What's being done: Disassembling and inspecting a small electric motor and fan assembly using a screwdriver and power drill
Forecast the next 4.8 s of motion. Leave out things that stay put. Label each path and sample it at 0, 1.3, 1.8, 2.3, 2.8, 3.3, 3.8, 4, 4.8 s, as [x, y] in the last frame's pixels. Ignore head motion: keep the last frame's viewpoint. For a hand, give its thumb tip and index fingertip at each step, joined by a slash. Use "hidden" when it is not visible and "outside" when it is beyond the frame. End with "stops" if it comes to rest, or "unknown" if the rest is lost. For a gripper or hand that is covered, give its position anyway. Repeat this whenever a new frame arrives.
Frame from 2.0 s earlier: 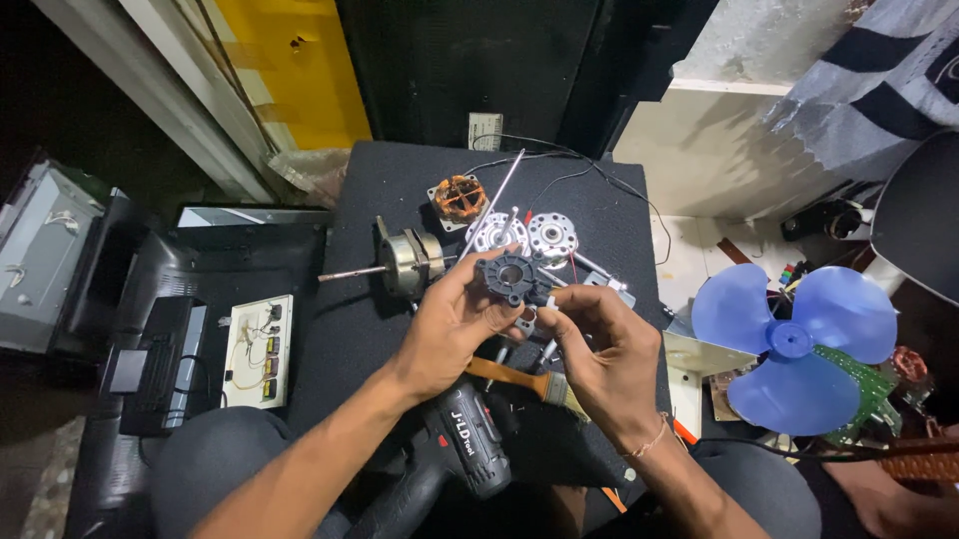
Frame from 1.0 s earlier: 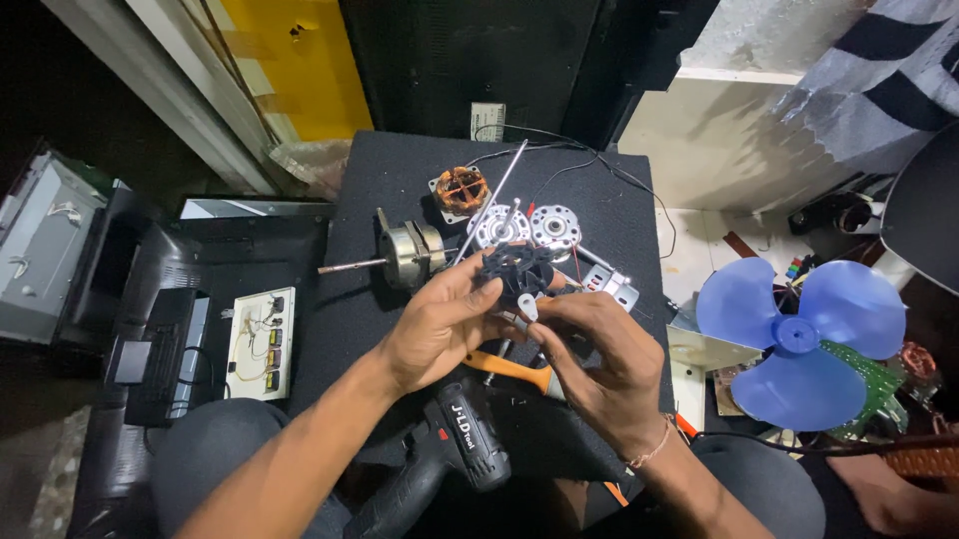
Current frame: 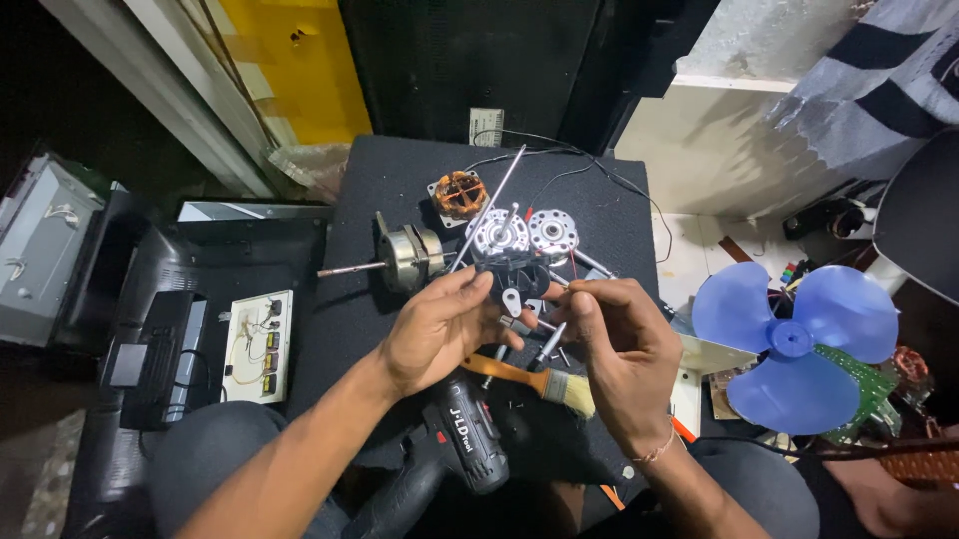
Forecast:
black plastic gearbox housing: [514, 277] [561, 276] [557, 279] [562, 290] [558, 295] [556, 294] [584, 284] [591, 287] [650, 276]
left hand: [490, 280]/[526, 288] [524, 302]/[528, 282] [515, 295]/[521, 281] [526, 308]/[534, 294] [525, 310]/[532, 299] [527, 310]/[526, 300] [518, 301]/[522, 291] [519, 304]/[522, 295] [507, 290]/[509, 290]
right hand: [579, 298]/[568, 294] [566, 280]/[541, 272] [585, 275]/[534, 274] [591, 278]/[542, 266] [591, 281]/[541, 267] [592, 277]/[546, 261] [635, 260]/[561, 253] [639, 258]/[560, 255] [698, 242]/[618, 242]

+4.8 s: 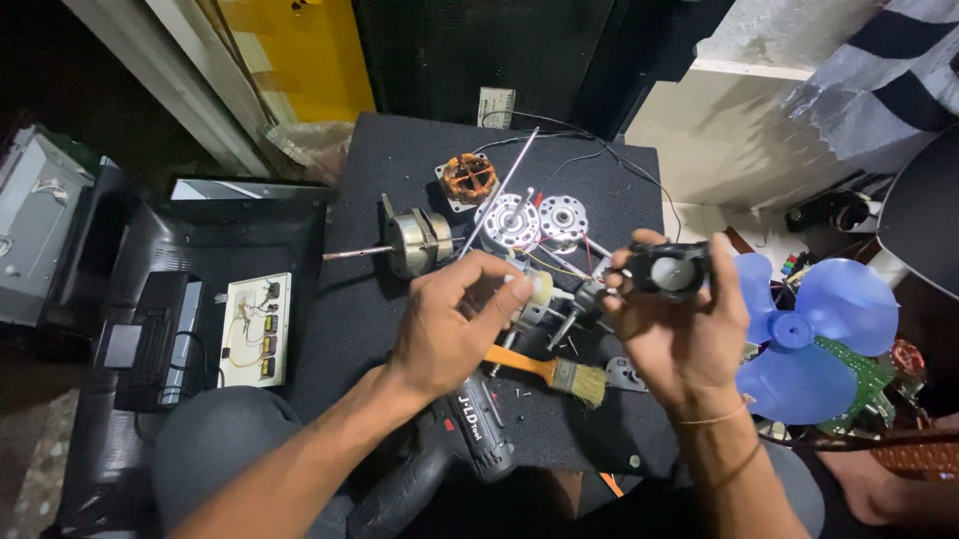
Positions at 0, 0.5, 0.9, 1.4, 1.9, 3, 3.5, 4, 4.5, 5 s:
black plastic gearbox housing: [668, 271] [683, 267] [679, 268] [665, 270] [668, 261] [687, 257] [687, 240] [706, 249] [733, 239] [715, 239]
small white plastic gear with shaft: [538, 286] [506, 258] [486, 237] [488, 246] hidden [462, 302] stops
long screwdriver with red and black handle: [469, 241] [469, 241] [469, 241] [469, 241] [469, 241] [481, 264] [459, 281] [500, 266] [597, 371] [589, 395]
left hand: [522, 284]/[523, 283] [489, 261]/[494, 247] [469, 240]/[471, 230] [470, 248]/[476, 234] [473, 293]/[471, 288] [424, 326]/[399, 338] [413, 363]/[400, 359] [410, 361]/[399, 354] [450, 446]/[450, 433] [463, 462]/[468, 469]
right hand: [721, 237]/[635, 234] [741, 237]/[657, 232] [735, 239]/[651, 236] [720, 239]/[639, 236] [720, 232]/[646, 227] [742, 233]/[674, 222] [732, 229]/[682, 214] [741, 238]/[696, 215] [769, 233]/[723, 217] [752, 235]/[706, 217]

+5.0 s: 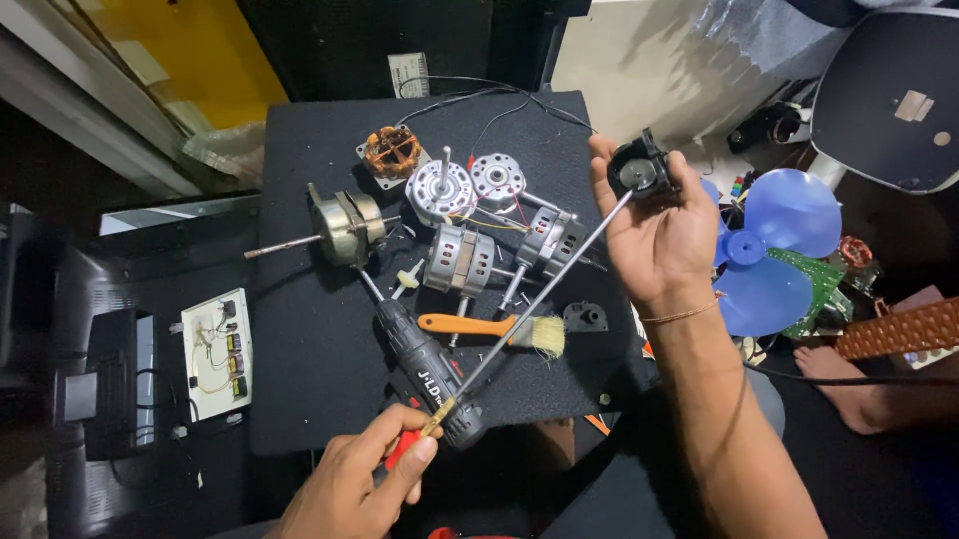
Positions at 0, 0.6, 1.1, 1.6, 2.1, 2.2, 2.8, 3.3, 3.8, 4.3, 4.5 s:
black plastic gearbox housing: [640, 168] [634, 170] [635, 166] [616, 161] [623, 161] [624, 162] [637, 162] [606, 185] [596, 194] [616, 166] [653, 160]
long screwdriver with red and black handle: [506, 337] [505, 321] [497, 312] [461, 305] [471, 300] [469, 301] [471, 300] [460, 302] [456, 305] [457, 295] [467, 271]
left hand: [430, 435]/[439, 442] [429, 427]/[433, 434] [415, 420]/[410, 410] [393, 387]/[389, 377] [394, 384]/[394, 372] [393, 384]/[392, 369] [391, 378]/[386, 378] [393, 373]/[386, 372] [393, 373]/[386, 371] [393, 372]/[386, 370] [399, 368]/[396, 371]
right hand: [673, 156]/[628, 147] [669, 159]/[627, 149] [673, 149]/[640, 139] [604, 168]/[658, 121] [615, 174]/[658, 116] [617, 173]/[663, 116] [616, 176]/[686, 137] [584, 193]/[631, 173] [579, 202]/[617, 184] [643, 157]/[633, 137] [684, 150]/[645, 143]

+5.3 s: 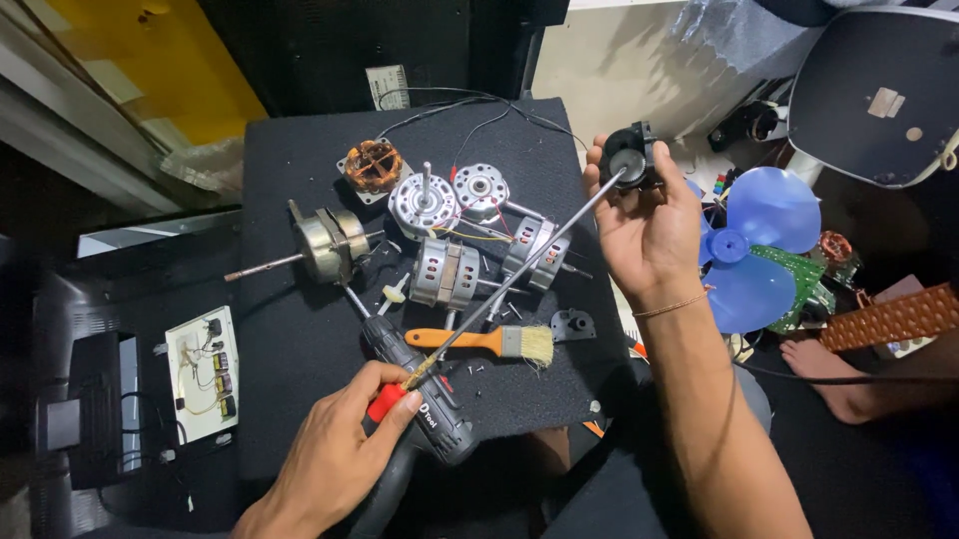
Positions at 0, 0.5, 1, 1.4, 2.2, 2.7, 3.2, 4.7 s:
black plastic gearbox housing: [631, 159] [626, 165] [627, 166] [626, 166] [634, 163] [636, 164] [635, 164] [651, 176]
long screwdriver with red and black handle: [484, 307] [488, 313] [492, 318] [494, 319] [503, 324] [507, 326] stops
left hand: [413, 400]/[409, 392] [417, 405]/[412, 404] [427, 411]/[424, 417] [436, 424]/[427, 421] [431, 447]/[433, 400] [429, 449]/[433, 405] [429, 449]/[431, 406] [434, 440]/[429, 393]
right hand: [659, 145]/[616, 141] [656, 146]/[622, 134] [660, 148]/[628, 135] [657, 150]/[628, 139] [668, 148]/[641, 140] [670, 147]/[633, 142] [669, 147]/[630, 142] [670, 161]/[670, 149]

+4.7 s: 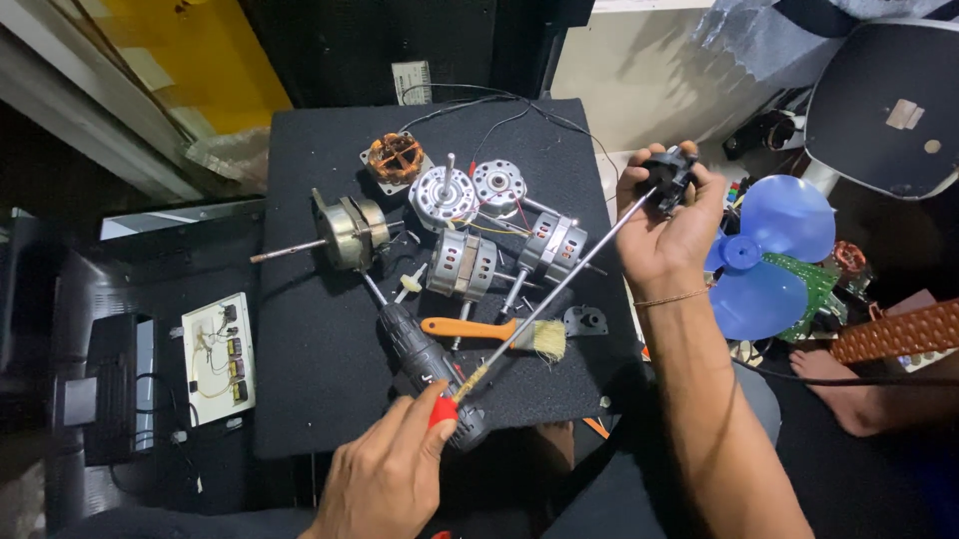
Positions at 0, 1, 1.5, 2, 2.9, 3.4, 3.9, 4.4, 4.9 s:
black plastic gearbox housing: [668, 180] [689, 180] [694, 185] [696, 195] [687, 201] [695, 199] [697, 199] [693, 199] [682, 201]
long screwdriver with red and black handle: [527, 320] [539, 324] [533, 317] [537, 329] [551, 352] [556, 350] [553, 349] [549, 349] [544, 353]
left hand: [447, 428]/[442, 383] [466, 434]/[462, 380] [447, 416]/[435, 379] [454, 430]/[446, 380] [484, 463]/[498, 438] [467, 446]/[483, 408] [465, 441]/[473, 397] stops
right hand: [688, 165]/[688, 153] [710, 154]/[705, 152] [706, 151]/[703, 134] [705, 169]/[700, 146] [691, 175]/[685, 157] [698, 175]/[693, 154] [700, 173]/[699, 151] [698, 174]/[693, 152] [687, 173]/[682, 155]

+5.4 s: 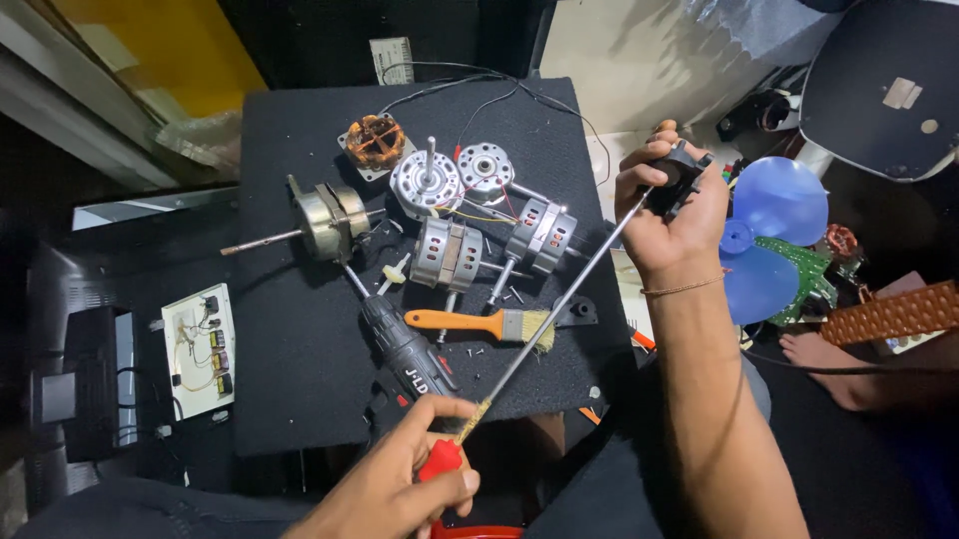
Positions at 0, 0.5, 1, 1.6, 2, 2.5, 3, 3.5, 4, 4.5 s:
black plastic gearbox housing: [674, 178] [683, 178] [687, 179] [681, 180] [687, 179] [692, 175] [665, 185] [638, 198] [608, 218] [581, 270]
long screwdriver with red and black handle: [529, 346] [534, 333] [534, 337] [529, 339] [533, 338] [512, 335] [433, 376] [394, 396] [378, 405] [377, 404]
left hand: [481, 468]/[483, 422] [480, 453]/[453, 442] [460, 424]/[475, 397] [474, 442]/[463, 438] [477, 445]/[458, 453] [451, 443]/[436, 457] [361, 472]/[342, 486] [321, 489]/[292, 507] [297, 514]/[266, 531] [290, 515]/[256, 537]
right hand: [681, 152]/[674, 129] [688, 150]/[683, 129] [693, 150]/[689, 130] [686, 150]/[682, 129] [691, 151]/[685, 128] [700, 147]/[694, 125] [668, 154]/[659, 136] [643, 166]/[632, 150] [601, 177]/[580, 179] [554, 221]/[541, 252]

